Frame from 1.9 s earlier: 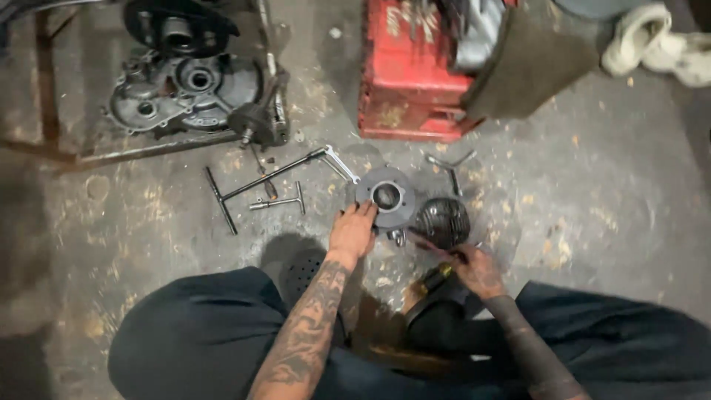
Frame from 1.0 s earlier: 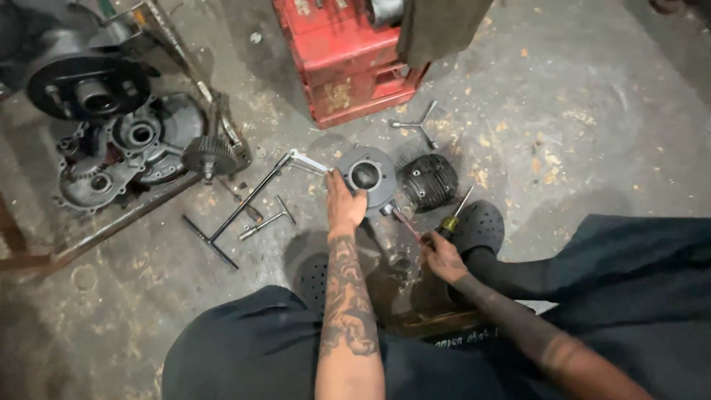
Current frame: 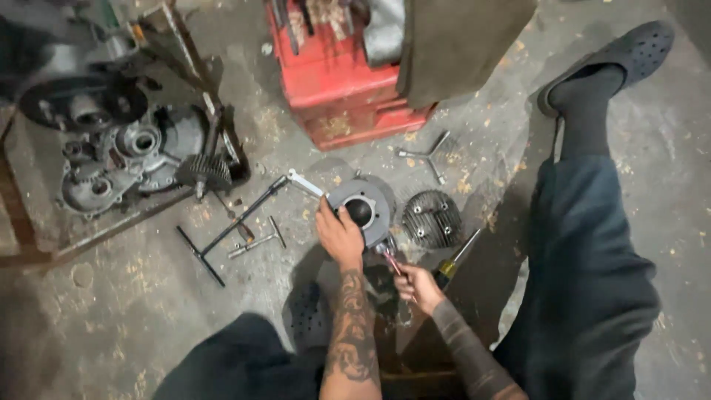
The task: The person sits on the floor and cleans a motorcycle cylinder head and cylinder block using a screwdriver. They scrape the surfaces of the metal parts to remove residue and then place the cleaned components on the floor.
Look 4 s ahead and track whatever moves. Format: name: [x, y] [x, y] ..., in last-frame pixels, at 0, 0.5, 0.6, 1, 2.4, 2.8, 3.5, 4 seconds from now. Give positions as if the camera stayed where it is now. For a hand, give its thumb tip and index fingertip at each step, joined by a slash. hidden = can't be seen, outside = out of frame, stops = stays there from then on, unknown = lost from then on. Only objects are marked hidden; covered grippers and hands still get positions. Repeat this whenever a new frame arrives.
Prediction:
right hand: [398, 264]/[397, 270] [407, 273]/[401, 275] [406, 269]/[403, 261] [401, 266]/[402, 257] [397, 283]/[393, 267] [395, 272]/[395, 266] [392, 275]/[384, 264] [397, 265]/[402, 281]

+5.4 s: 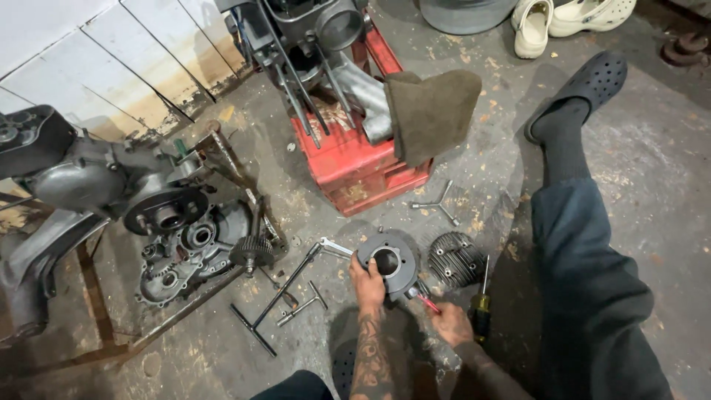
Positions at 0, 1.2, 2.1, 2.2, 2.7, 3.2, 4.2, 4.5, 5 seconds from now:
red-handled scraping tool: [429, 303] [420, 304] [434, 305] [434, 304] [422, 302] [425, 308] [415, 301] [413, 300] [417, 305]
right hand: [429, 310]/[432, 314] [421, 312]/[413, 306] [441, 305]/[439, 299] [439, 309]/[437, 302] [426, 309]/[419, 307] [417, 309]/[428, 308] [421, 312]/[414, 299] [416, 310]/[416, 306] [418, 315]/[419, 306]

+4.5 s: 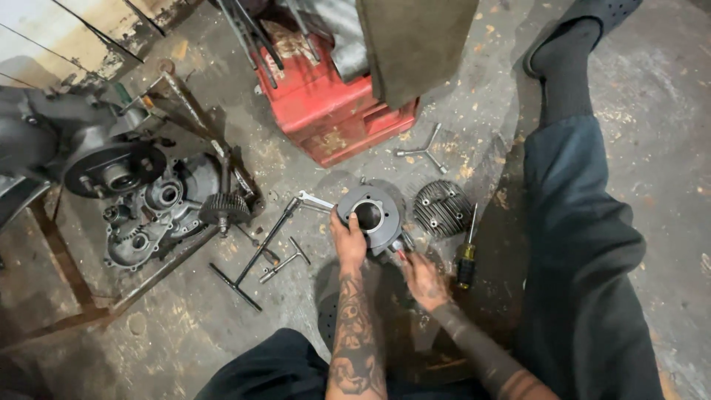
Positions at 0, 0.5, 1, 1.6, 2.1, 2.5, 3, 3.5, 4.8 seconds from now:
right hand: [404, 264]/[404, 260] [407, 269]/[407, 259] [414, 267]/[407, 264] [404, 258]/[405, 269] [419, 268]/[416, 259] [412, 262]/[412, 262] [403, 260]/[407, 259] [409, 261]/[409, 262] [409, 264]/[411, 256]

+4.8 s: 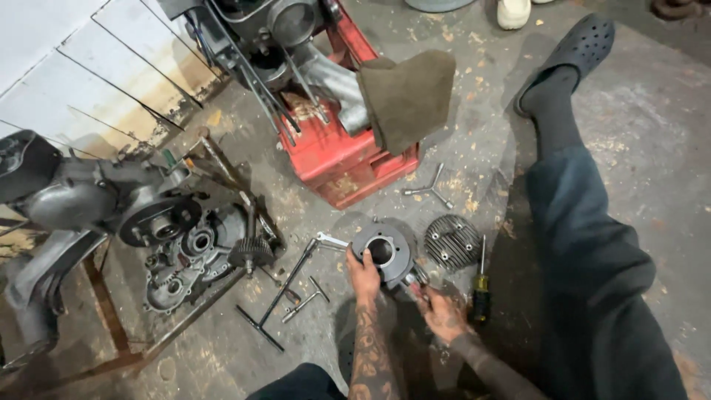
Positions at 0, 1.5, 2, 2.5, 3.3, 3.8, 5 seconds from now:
red-handled scraping tool: [417, 291] outside [557, 170] [399, 243] [363, 248] [359, 258] [384, 210]
left hand: [366, 252]/[349, 243] [292, 216]/[283, 196] [312, 294]/[311, 276] [345, 274]/[322, 249] [349, 275]/[342, 261] [351, 278]/[348, 263] [354, 282]/[352, 268]
right hand: [422, 301]/[424, 293] outside [586, 168]/[601, 174] [415, 230]/[408, 229] [384, 241]/[371, 241] [379, 245]/[368, 246] [401, 208]/[392, 207]

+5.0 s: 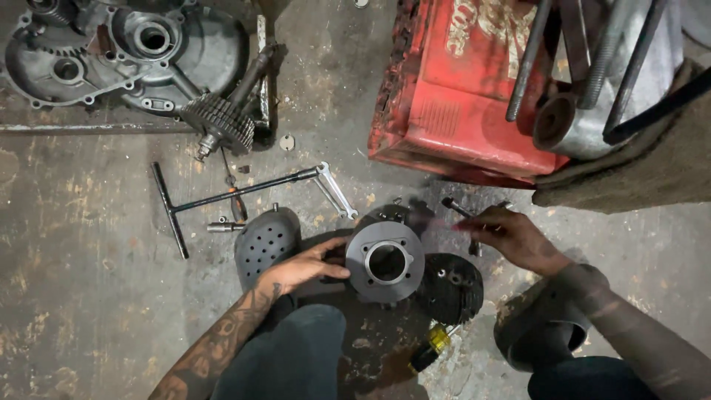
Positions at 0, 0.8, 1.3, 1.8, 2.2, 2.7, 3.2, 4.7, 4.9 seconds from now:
red-handled scraping tool: [447, 224] [396, 249] [398, 274] [413, 240] [393, 243] [383, 276] [430, 272] [389, 239] [376, 269]
left hand: [351, 275]/[350, 238] [344, 256]/[347, 230] [346, 258]/[348, 232] [347, 261]/[348, 235] [346, 261]/[348, 237] [346, 256]/[349, 233] [342, 261]/[346, 235] stops
right hand: [470, 242]/[459, 230] [422, 260]/[411, 256] [432, 277]/[424, 272] [448, 255]/[439, 243] [426, 261]/[415, 256] [415, 280]/[405, 275] [460, 274]/[452, 267] [425, 252]/[418, 244] [421, 271]/[402, 258]

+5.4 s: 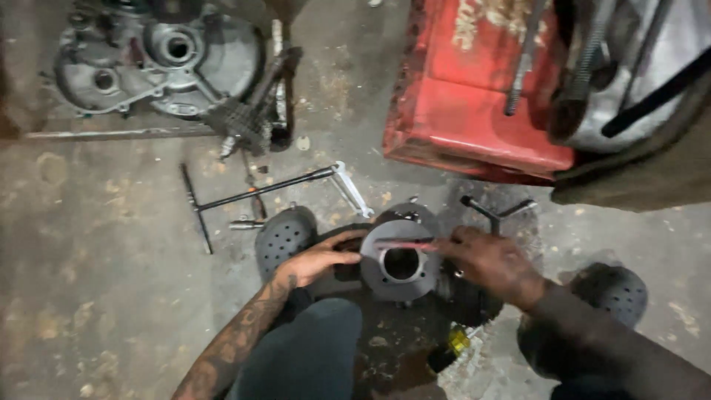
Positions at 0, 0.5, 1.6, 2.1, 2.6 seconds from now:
red-handled scraping tool: [409, 246] [411, 246] [450, 262] [443, 286] [411, 282]
right hand: [455, 263]/[437, 254] [458, 251]/[444, 242] [484, 288]/[475, 275] [487, 298]/[471, 284] [458, 289]/[437, 278]

